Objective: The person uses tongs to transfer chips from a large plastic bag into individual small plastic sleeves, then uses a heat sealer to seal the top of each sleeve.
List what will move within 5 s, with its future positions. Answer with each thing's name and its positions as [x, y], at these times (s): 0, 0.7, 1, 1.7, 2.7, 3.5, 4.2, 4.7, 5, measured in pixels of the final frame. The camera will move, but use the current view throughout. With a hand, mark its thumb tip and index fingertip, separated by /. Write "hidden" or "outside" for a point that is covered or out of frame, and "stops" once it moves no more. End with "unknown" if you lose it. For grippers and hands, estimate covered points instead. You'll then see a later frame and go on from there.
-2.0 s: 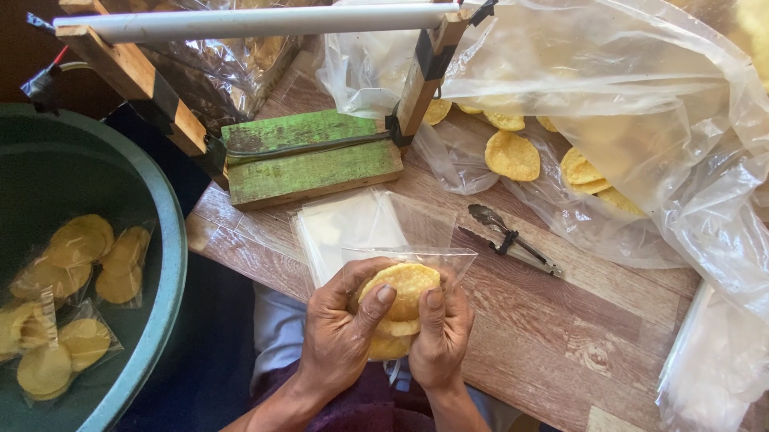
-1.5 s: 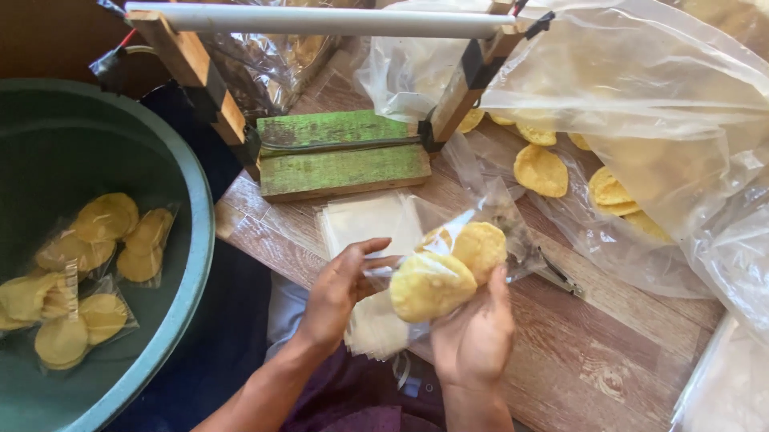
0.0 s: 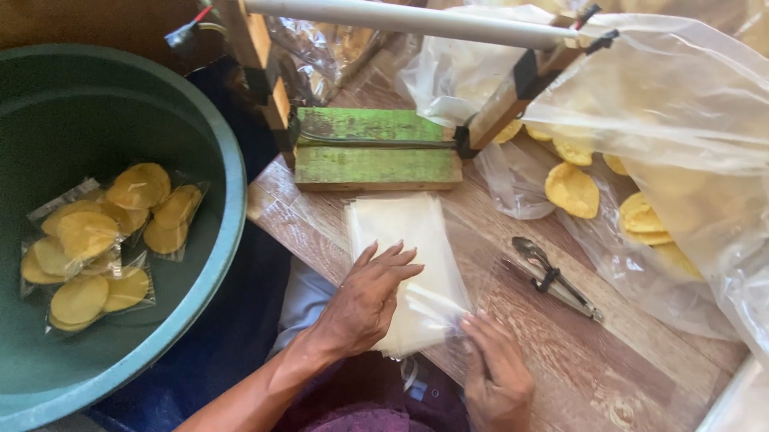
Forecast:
small clear plastic sleeve: [435, 282] [478, 288] [530, 304] [488, 280] [470, 267] [470, 269] [484, 273] [485, 268] [482, 265]
small metal tongs: [552, 278] [552, 278] [552, 278] [552, 278] [552, 278] [552, 278] [552, 278] [620, 277] [598, 272]
left hand: [386, 293]/[421, 270] [449, 284]/[450, 260] [466, 275]/[447, 251] [454, 344]/[438, 283] [436, 312]/[450, 304] [443, 325]/[468, 305] [431, 330]/[482, 316] [429, 327]/[481, 309] [433, 325]/[478, 308]
right hand: [464, 344]/[462, 324] [519, 322]/[525, 319] [572, 339]/[577, 342] [479, 341]/[468, 321] [470, 321]/[463, 320] [478, 311]/[498, 296] [556, 311]/[594, 269] [622, 288]/[602, 283] [606, 279]/[576, 271]

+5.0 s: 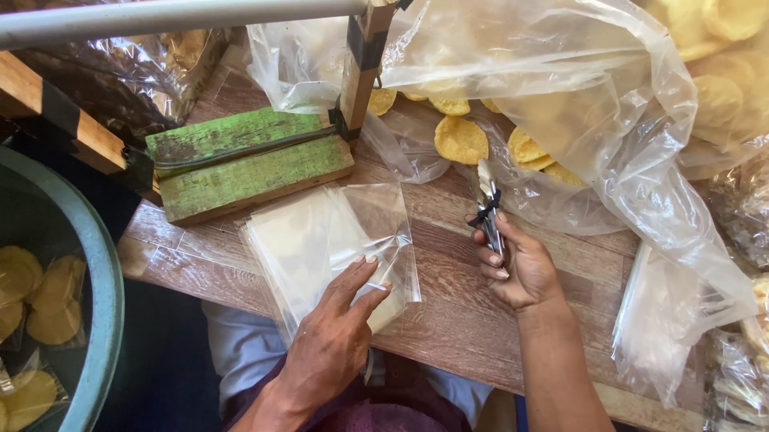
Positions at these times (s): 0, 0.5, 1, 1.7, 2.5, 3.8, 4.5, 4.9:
small clear plastic sleeve: [376, 245] [377, 245] [384, 238] [391, 223] [381, 233] [377, 229] [384, 228] [399, 253]
small metal tongs: [489, 212] [482, 198] [511, 275] [488, 351] [470, 355] [453, 341] [436, 329] [432, 302]
round golden chip: [461, 140] [463, 139] [481, 202] [449, 288] [428, 297] [421, 287] [409, 272] [410, 248]
left hand: [348, 320]/[383, 288] [352, 318]/[387, 287] [375, 299]/[400, 263] [401, 310]/[411, 253] [419, 350]/[419, 276] [415, 371]/[412, 292] [423, 373]/[422, 303] [443, 413]/[445, 334]
right hand: [497, 217]/[472, 218] [487, 202]/[473, 201] [520, 301]/[499, 280] [498, 382]/[494, 354] [480, 371]/[454, 367] [464, 363]/[443, 348] [440, 354]/[433, 330] [439, 334]/[426, 314]

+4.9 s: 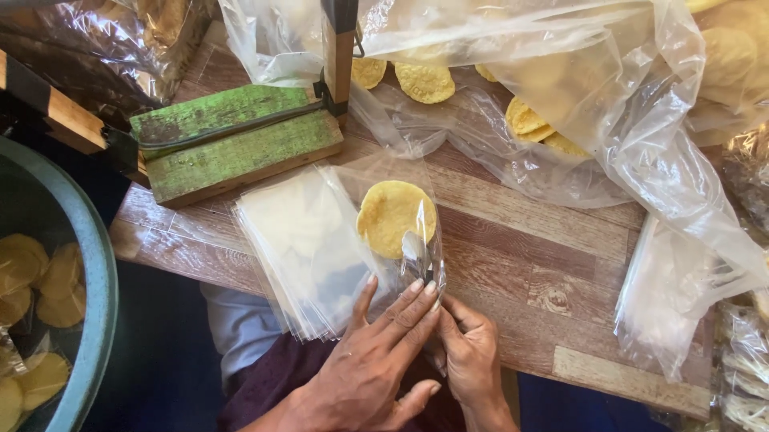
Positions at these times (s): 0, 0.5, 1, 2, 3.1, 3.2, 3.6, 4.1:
small clear plastic sleeve: [392, 228] [398, 226] [377, 243] [316, 230] [330, 242] stops
small metal tongs: [425, 276] [426, 271] [406, 294] [493, 257] [463, 127] [461, 123] [447, 114] [430, 107]
round golden chip: [396, 218] [402, 208] [369, 231] [292, 215] [313, 233] [313, 233] [318, 236] [321, 239]
round pale yellow chip: [424, 78] [424, 78] [424, 78] [424, 78] [424, 78] [412, 67] [411, 51] [410, 45]
left hand: [438, 384]/[439, 307] [449, 414]/[453, 354] [349, 226]/[344, 190] [274, 214]/[276, 202] [269, 224]/[298, 215] [271, 223]/[300, 214] [275, 225]/[307, 217] [280, 229]/[306, 218]
right hand: [436, 309]/[424, 290] [432, 299]/[426, 277] [418, 325]/[411, 290] [508, 284]/[497, 263] [466, 127]/[471, 140] [465, 122]/[468, 137] [454, 113]/[455, 127] [435, 102]/[434, 118]

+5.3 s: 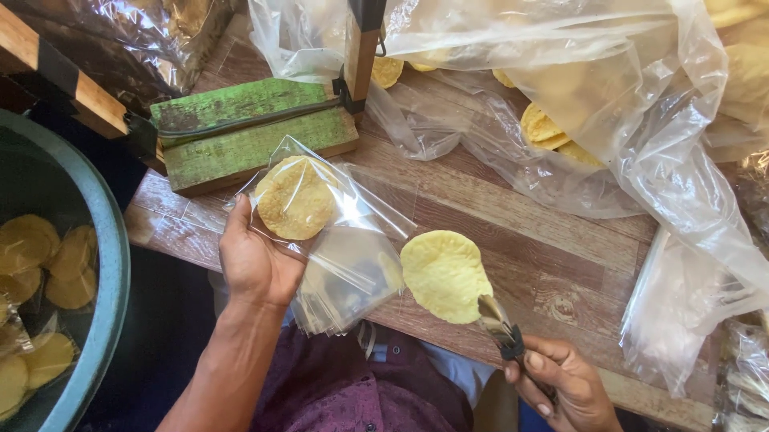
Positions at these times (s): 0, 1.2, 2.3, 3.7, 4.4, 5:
small clear plastic sleeve: [318, 214] [351, 229] [346, 230] [321, 237] stops
small metal tongs: [511, 343] [437, 316] [410, 303] [425, 89] [439, 111] [439, 111]
round golden chip: [297, 197] [328, 206] [326, 197] [295, 205] [303, 212] [298, 207]
round pale yellow chip: [446, 276] [373, 260] [349, 243] [322, 245] [330, 253] [328, 244]
left hand: [242, 198]/[280, 173] [286, 205]/[299, 181] [326, 232]/[325, 187] [305, 219]/[297, 202] [315, 226]/[309, 211] [293, 221]/[297, 207]
right hand: [531, 360]/[500, 340] [457, 329]/[425, 319] [426, 316]/[396, 311] [433, 98]/[437, 100] [447, 112]/[448, 123] [449, 118]/[447, 127]

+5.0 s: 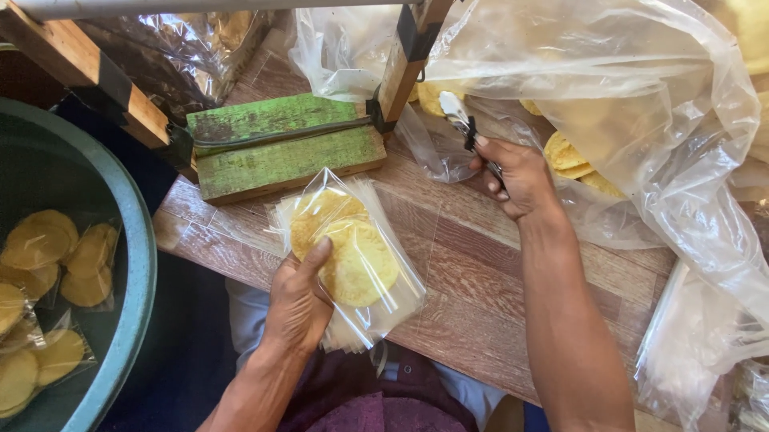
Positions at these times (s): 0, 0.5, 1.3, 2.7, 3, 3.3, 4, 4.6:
small clear plastic sleeve: [351, 254] [321, 222] [339, 227] [367, 231] [367, 230] [365, 232] [376, 253] [398, 289]
small metal tongs: [470, 134] [529, 293] [465, 326] [445, 314] [444, 313] [441, 310] [496, 262] [524, 294]
round golden chip: [328, 222] [297, 200] [315, 199] [348, 201] [350, 201] [346, 202] [356, 224] hidden
round pale yellow chip: [357, 262] [336, 229] [352, 239] [376, 244] [377, 244] [374, 243] [375, 239] [398, 267]
small round yellow chip: [441, 96] [490, 242] [410, 284] [393, 275] [392, 274] [390, 272] [390, 283] [400, 310]
left hand: [324, 236]/[326, 221] [280, 215]/[297, 194] [295, 221]/[306, 193] [370, 259]/[363, 213] [370, 265]/[368, 226] [369, 265]/[369, 228] [352, 253]/[373, 237] [372, 260]/[409, 261]
right hand: [480, 142]/[476, 150] [546, 317]/[536, 289] [476, 348]/[469, 321] [451, 329]/[446, 306] [448, 327]/[443, 306] [443, 327]/[440, 302] [477, 276]/[499, 239] [442, 289]/[439, 279]

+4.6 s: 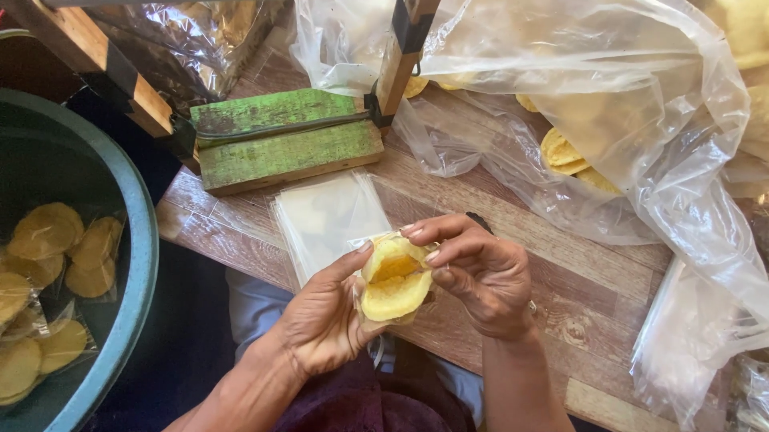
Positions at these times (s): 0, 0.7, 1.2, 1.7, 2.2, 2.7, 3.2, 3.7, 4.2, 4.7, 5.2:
small clear plastic sleeve: [394, 276] [403, 247] [399, 248] [400, 236] [405, 225] [402, 231] [407, 231] [417, 233] [417, 230] [405, 235] [401, 232]
round pale yellow chip: [394, 254] [400, 231] [401, 228] hidden hidden hidden hidden hidden hidden hidden hidden
small round yellow chip: [396, 296] [409, 261] [404, 261] [403, 242] [406, 234] [402, 237] [407, 237] [418, 241] [416, 237] [405, 240] [400, 237]
left hand: [370, 250]/[407, 252] [385, 265]/[393, 228] [369, 241]/[374, 238] [369, 206]/[378, 209] [364, 197]/[372, 198] [367, 203]/[372, 205] [377, 199]/[380, 199] [392, 216]/[388, 181] [397, 207]/[407, 187] [372, 203]/[381, 191] [372, 200]/[377, 186]
right hand: [436, 273]/[433, 263] [453, 235]/[450, 227] [449, 232]/[447, 223] [441, 217]/[433, 194] [429, 238]/[423, 195] [435, 208]/[429, 197] [436, 206]/[438, 203] [459, 204]/[462, 203] [479, 224]/[479, 177] [445, 200]/[430, 205] [463, 210]/[464, 190]

